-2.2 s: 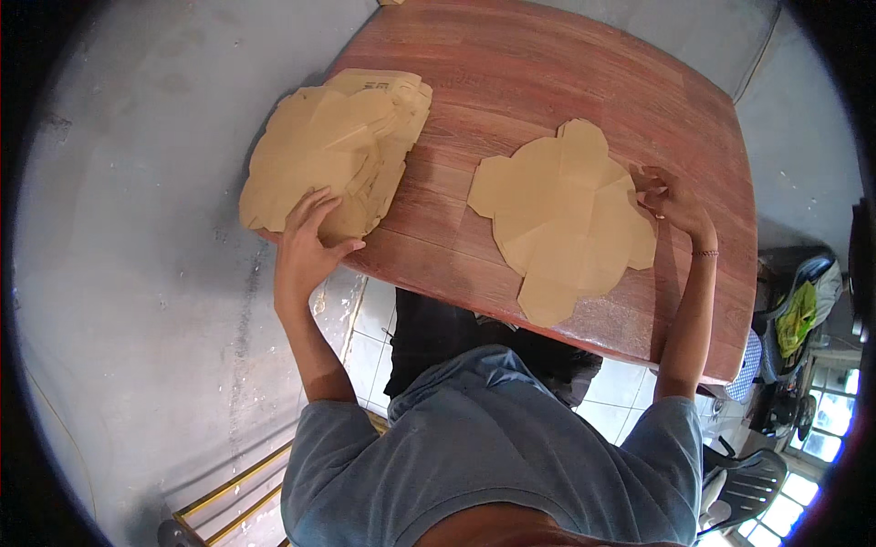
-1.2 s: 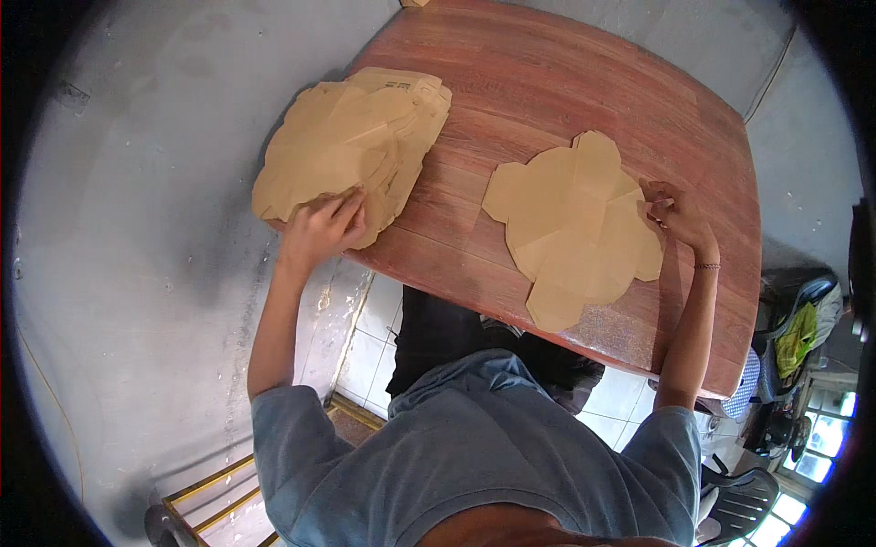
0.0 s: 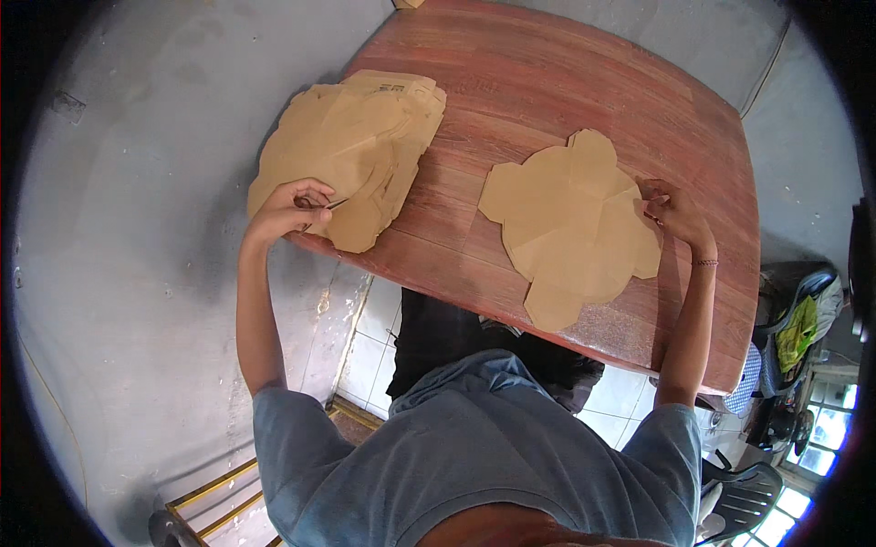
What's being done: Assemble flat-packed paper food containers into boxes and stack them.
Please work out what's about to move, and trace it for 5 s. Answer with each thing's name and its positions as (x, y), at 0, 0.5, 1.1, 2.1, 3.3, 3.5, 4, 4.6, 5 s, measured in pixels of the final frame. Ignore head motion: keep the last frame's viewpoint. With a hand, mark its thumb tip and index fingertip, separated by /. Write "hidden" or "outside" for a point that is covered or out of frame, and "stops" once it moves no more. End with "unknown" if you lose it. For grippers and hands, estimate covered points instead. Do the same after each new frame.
brown paper box blank: (320, 152) (294, 127) (534, 232) (572, 233) (576, 231) (576, 231) hidden hidden hidden
brown paper box blank: hidden (326, 161) (326, 161) (326, 161) (202, 113) (467, 144) (585, 236) (578, 228) (576, 230)
left hand: (329, 216)/(330, 197) (242, 146)/(239, 147) (632, 279)/(619, 263) (342, 216)/(328, 193) (117, 167)/(102, 183) (554, 250)/(575, 241) (594, 301)/(594, 262) (368, 226)/(351, 198) (369, 237)/(352, 205)
right hand: (649, 207)/(644, 185) (648, 202)/(641, 183) (578, 215)/(572, 194) (616, 204)/(618, 173) (616, 195)/(623, 173) (625, 199)/(598, 195) (632, 218)/(623, 181) (623, 205)/(618, 166) (625, 196)/(626, 164)

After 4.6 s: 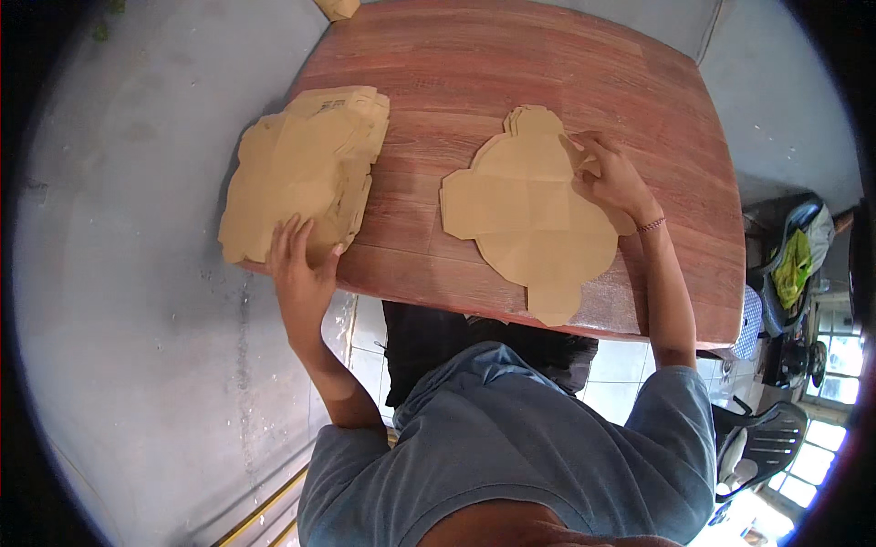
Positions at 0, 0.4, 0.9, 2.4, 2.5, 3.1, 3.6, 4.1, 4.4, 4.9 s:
brown paper box blank: (285, 185) (285, 185) (278, 187) (530, 155) (540, 135) (534, 197) (540, 195) (542, 210) stops
left hand: (331, 247)/(309, 223) (335, 258)/(312, 230) (304, 251)/(300, 233) (522, 248)/(502, 211) (499, 225)/(451, 181) (486, 218)/(456, 185) (477, 217)/(449, 193) (464, 217)/(445, 196) (453, 218)/(438, 196) (332, 271)/(298, 230)
right hand: (585, 175)/(572, 137) (585, 166)/(580, 133) (583, 168)/(579, 140) (607, 141)/(598, 129) (624, 145)/(619, 145) (600, 150)/(598, 153) (624, 186)/(630, 189) (619, 208)/(632, 203) (617, 203)/(641, 210) (616, 179)/(640, 196)

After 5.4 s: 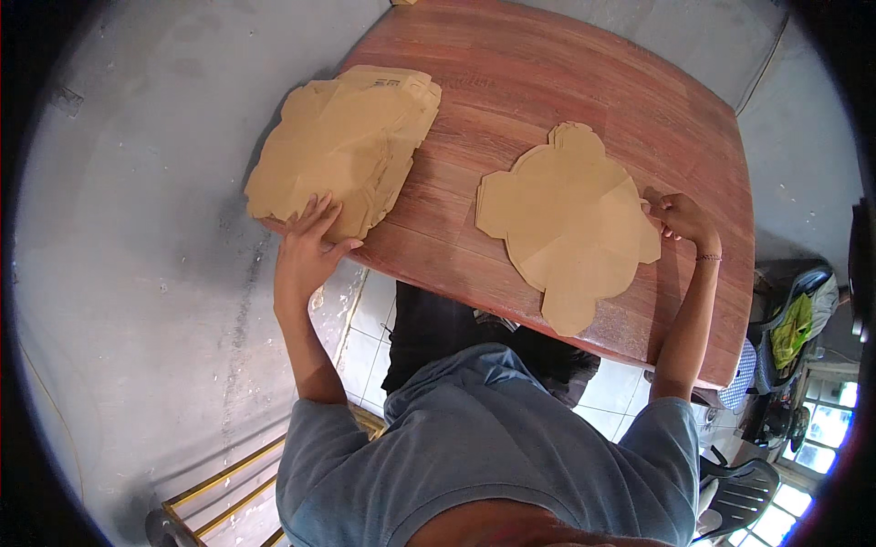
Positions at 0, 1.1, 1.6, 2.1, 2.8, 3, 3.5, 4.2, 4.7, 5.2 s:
brown paper box blank: (318, 153) (319, 151) (321, 148) (323, 134) (565, 226) stops
left hand: (357, 245)/(336, 206) (336, 236)/(319, 204) (338, 223)/(322, 196) (309, 159)/(299, 156) (557, 336)/(557, 318) (548, 336)/(557, 313) (351, 239)/(335, 206) (350, 234)/(340, 206) (351, 238)/(345, 210) (345, 230)/(356, 208)
right hand: (646, 206)/(661, 222) (644, 204)/(656, 217) (647, 203)/(660, 221) (654, 195)/(664, 204) (636, 219)/(637, 206) (636, 219)/(638, 203) (641, 204)/(642, 194) stops

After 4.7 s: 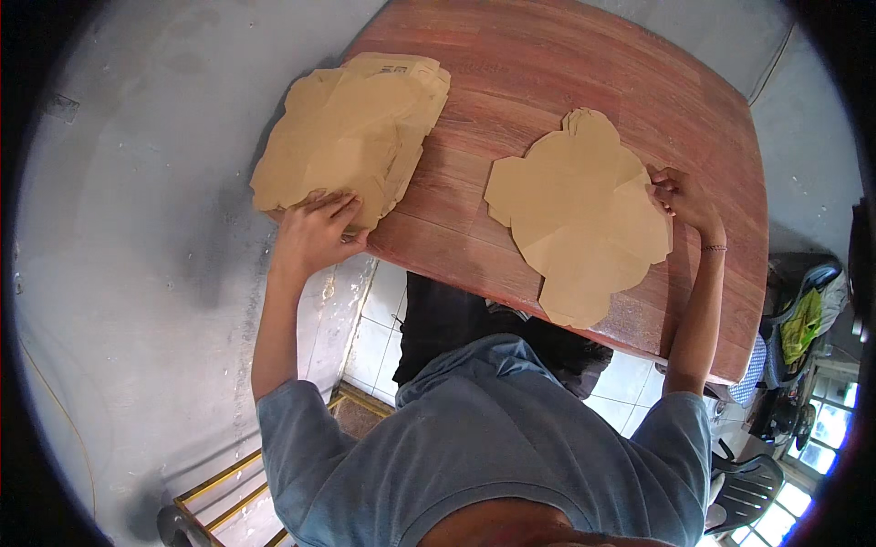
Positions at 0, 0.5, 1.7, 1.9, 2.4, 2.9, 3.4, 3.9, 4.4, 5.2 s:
left hand: (360, 229)/(353, 201) (353, 221)/(364, 198) (357, 222)/(347, 207) (361, 232)/(345, 207) (364, 232)/(346, 208) (365, 231)/(345, 207) (380, 209)/(349, 200) (377, 195)/(354, 188) (374, 204)/(362, 185) (348, 229)/(351, 197)

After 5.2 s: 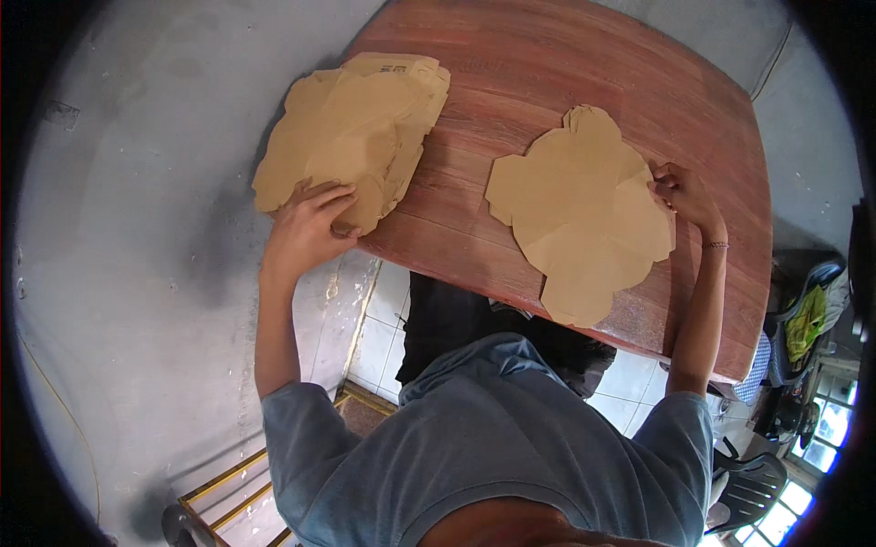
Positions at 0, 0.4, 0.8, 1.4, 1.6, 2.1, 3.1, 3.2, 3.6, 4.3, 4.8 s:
brown paper box blank: (328, 142) (330, 143) (331, 140) (338, 140) (341, 143) (340, 144) (332, 123) (334, 99) (580, 5) (603, 143) (588, 214)
brown paper box blank: hidden hidden hidden hidden hidden hidden (364, 185) (364, 185) (357, 115) (341, 141) (341, 141)
left hand: (350, 229)/(353, 198) (333, 234)/(356, 185) (335, 204)/(352, 176) (354, 191)/(357, 181) (371, 197)/(375, 189) (383, 209)/(378, 204) (356, 181)/(330, 166) (428, 229)/(407, 193) (428, 203)/(430, 182) (407, 198)/(404, 164) (503, 238)/(522, 190)
right hand: (652, 187)/(658, 180) (653, 185)/(660, 180) (652, 184)/(660, 178) (641, 153)/(641, 137) (489, 183)/(478, 158) (420, 203)/(414, 192) (391, 138)/(376, 129) (393, 97)/(372, 86) (709, 18)/(703, 11) (645, 267)/(635, 236) (621, 286)/(611, 257)

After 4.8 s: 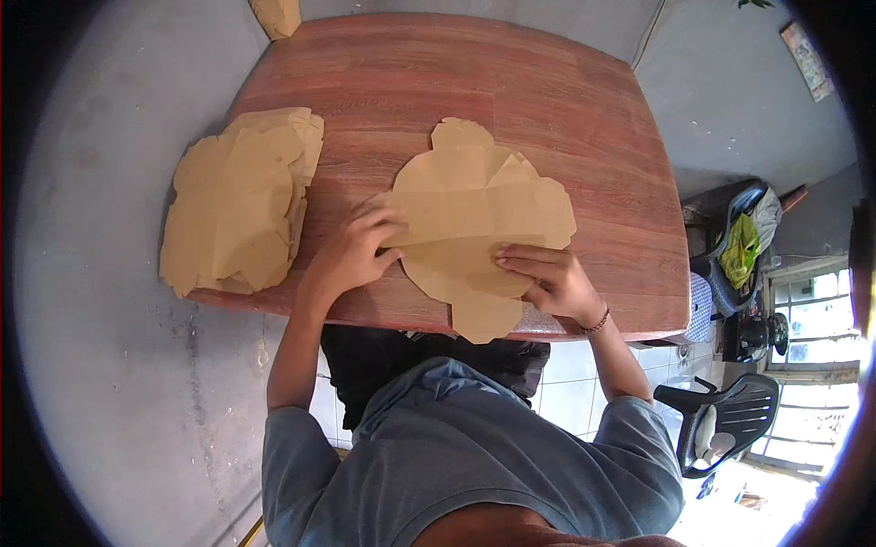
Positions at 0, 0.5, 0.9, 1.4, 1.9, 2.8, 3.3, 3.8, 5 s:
brown paper box blank: (472, 226) (555, 71) (532, 124) (598, 92) (478, 252) (488, 267) (481, 226) (479, 232) (473, 232)
left hand: (398, 269)/(406, 219) (414, 153)/(363, 92) (421, 155)/(407, 123) (439, 187)/(434, 157) (398, 153)/(394, 151) (464, 332)/(477, 315) (492, 264)/(480, 236) (485, 339)/(491, 313) (488, 342)/(496, 309)
right hand: (525, 284)/(506, 259) (644, 109)/(642, 98) (598, 133)/(593, 128) (650, 133)/(651, 123) (537, 270)/(517, 257) (508, 248)/(512, 242) (502, 211)/(500, 193) (500, 214)/(497, 196) (501, 205)/(514, 197)

